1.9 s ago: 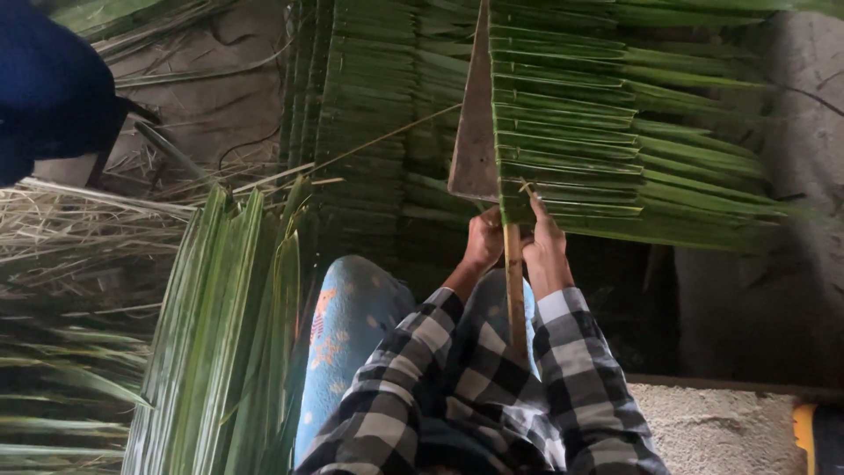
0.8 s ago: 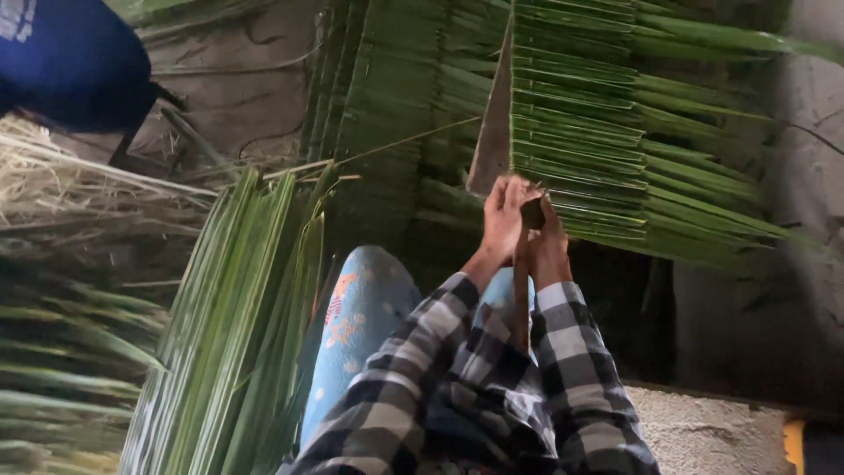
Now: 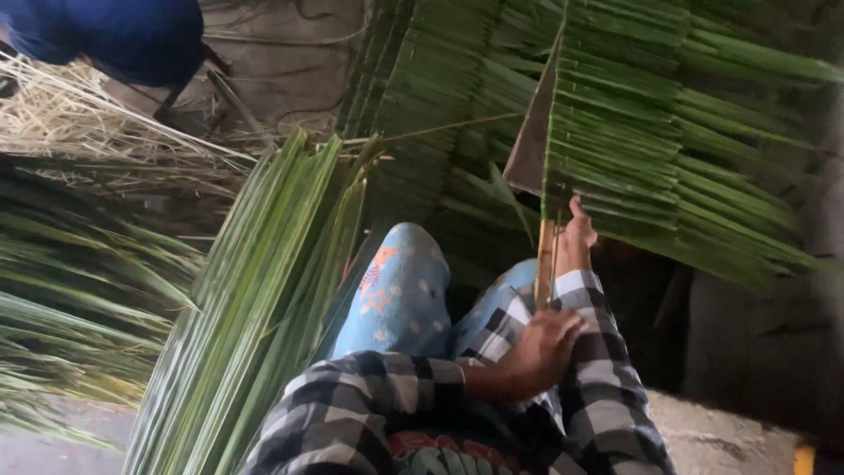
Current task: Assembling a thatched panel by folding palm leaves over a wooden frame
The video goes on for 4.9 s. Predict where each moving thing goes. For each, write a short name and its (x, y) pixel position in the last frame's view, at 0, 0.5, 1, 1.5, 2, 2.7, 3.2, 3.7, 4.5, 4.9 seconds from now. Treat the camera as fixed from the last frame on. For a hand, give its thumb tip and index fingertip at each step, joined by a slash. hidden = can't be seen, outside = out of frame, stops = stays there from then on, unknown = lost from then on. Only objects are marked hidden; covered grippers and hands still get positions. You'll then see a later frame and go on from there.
thatched palm panel on wooden stick: (620, 119) (629, 105) (629, 78) (617, 61) (623, 74) (599, 55) (643, 59) stops
thin green stitching strip: (554, 257) (640, 88) stops
left hand: (577, 329)/(583, 328) (523, 299)/(532, 266) (507, 245)/(519, 257) (514, 248)/(523, 254) (521, 244)/(535, 250) (500, 251)/(510, 265) (521, 241)/(516, 249) (374, 269)/(374, 269) (291, 274)/(276, 258) (276, 274)/(271, 271)
right hand: (578, 196)/(572, 203) (610, 231)/(556, 244) (601, 250)/(587, 254) (590, 211)/(580, 216) (601, 216)/(587, 218) (540, 260)/(529, 247) (566, 272)/(574, 268) (570, 241)/(579, 229) (630, 196)/(634, 187) (594, 193)/(600, 178)

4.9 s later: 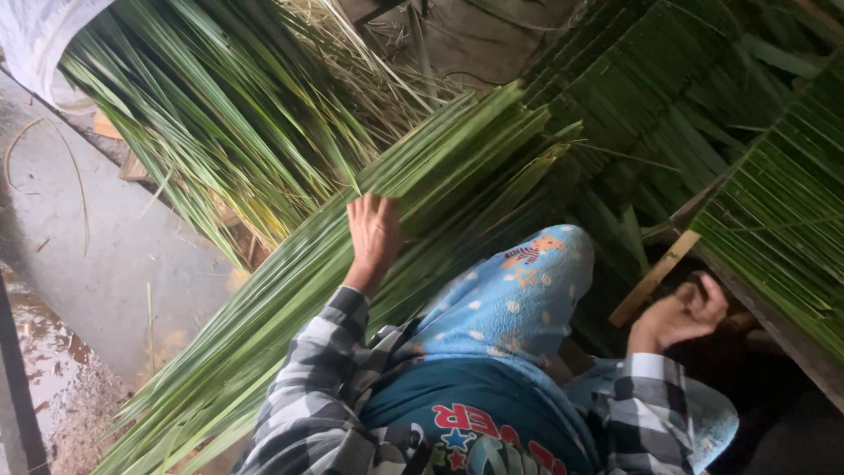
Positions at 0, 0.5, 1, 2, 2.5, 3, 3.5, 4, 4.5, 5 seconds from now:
long green palm leaf: hidden (403, 195) (389, 168) (502, 276) (501, 275) (495, 276) (503, 272) (495, 262) (495, 259) (533, 245)
long green palm leaf with orange edge: hidden hidden hidden hidden hidden (452, 228) (468, 230) (483, 243) (486, 246) (538, 233)
left hand: (397, 207)/(395, 203) (411, 206)/(405, 209) (396, 158)/(395, 163) (460, 253)/(455, 242) (455, 255)/(458, 243) (456, 254)/(451, 242) (477, 240)/(483, 218) (479, 263)/(485, 240) (477, 270)/(485, 243) (525, 260)/(549, 224)
right hand: (688, 288)/(704, 279) (659, 268)/(671, 259) (633, 255)/(638, 246) (507, 267)/(499, 257) (508, 263)/(497, 257) (509, 261)/(494, 258) (505, 261)/(499, 248) (496, 261)/(496, 248) (501, 258)/(499, 252) (596, 279)/(615, 252)

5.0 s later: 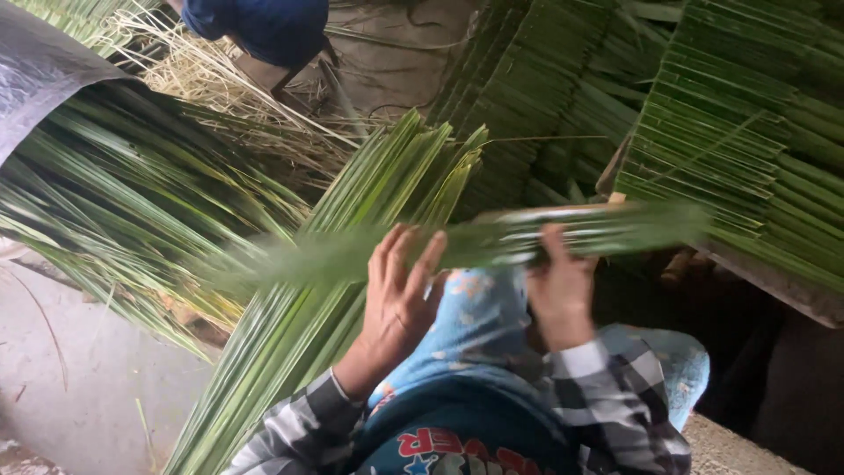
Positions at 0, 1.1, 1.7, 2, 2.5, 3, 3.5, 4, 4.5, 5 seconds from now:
long green palm leaf: (475, 247) (622, 253) (617, 247) (607, 242) (612, 239) (613, 236) (599, 242) (597, 238) (619, 250) (663, 279)
long green palm leaf with orange edge: (475, 235) (625, 245) (622, 241) (612, 236) (617, 233) (618, 230) (604, 236) (601, 233) (623, 245) (667, 270)
left hand: (449, 271)/(449, 235) (578, 275)/(590, 261) (589, 248)/(600, 235) (600, 251)/(621, 235) (607, 252)/(628, 236) (571, 231)/(581, 215) (584, 245)/(576, 231) (613, 246)/(577, 236) (611, 236)/(586, 235) (611, 235)/(597, 229)
right hand: (541, 257)/(547, 227) (633, 267)/(649, 261) (644, 230)/(625, 254) (641, 238)/(625, 252) (641, 231)/(634, 254) (649, 230)/(645, 247) (626, 240)/(623, 253) (615, 243)/(608, 254) (613, 245)/(609, 257) (646, 259)/(626, 278)

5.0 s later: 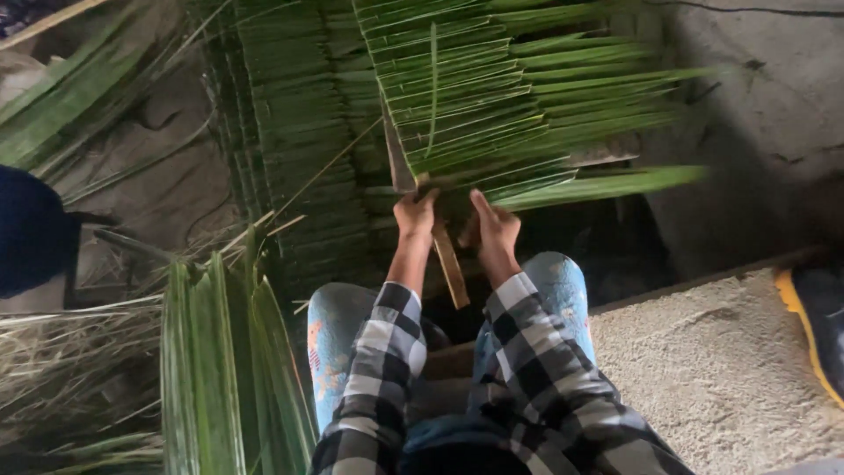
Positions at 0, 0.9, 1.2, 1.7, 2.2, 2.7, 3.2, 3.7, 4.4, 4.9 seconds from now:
long green palm leaf: (501, 195) (514, 201) (516, 200) (510, 198) (505, 207) (497, 206) (498, 209) (502, 195) (507, 208) (500, 221)
long green palm leaf with orange edge: (498, 186) (510, 193) (512, 192) (506, 191) (501, 200) (493, 199) (494, 201) (499, 189) (505, 200) (499, 214)
left hand: (438, 189)/(428, 190) (429, 186)/(436, 191) (429, 182)/(436, 191) (433, 185)/(433, 192) (415, 180)/(420, 188) (411, 182)/(420, 184) (416, 198)/(416, 192) (415, 186)/(416, 195) (424, 185)/(421, 192) (411, 194)/(409, 191)
right hand: (474, 193)/(475, 215) (515, 176)/(527, 202) (518, 178)/(534, 202) (508, 172)/(526, 193) (501, 182)/(512, 204) (493, 178)/(500, 206) (494, 187)/(504, 205) (491, 169)/(512, 187) (504, 196)/(515, 222) (486, 222)/(493, 216)

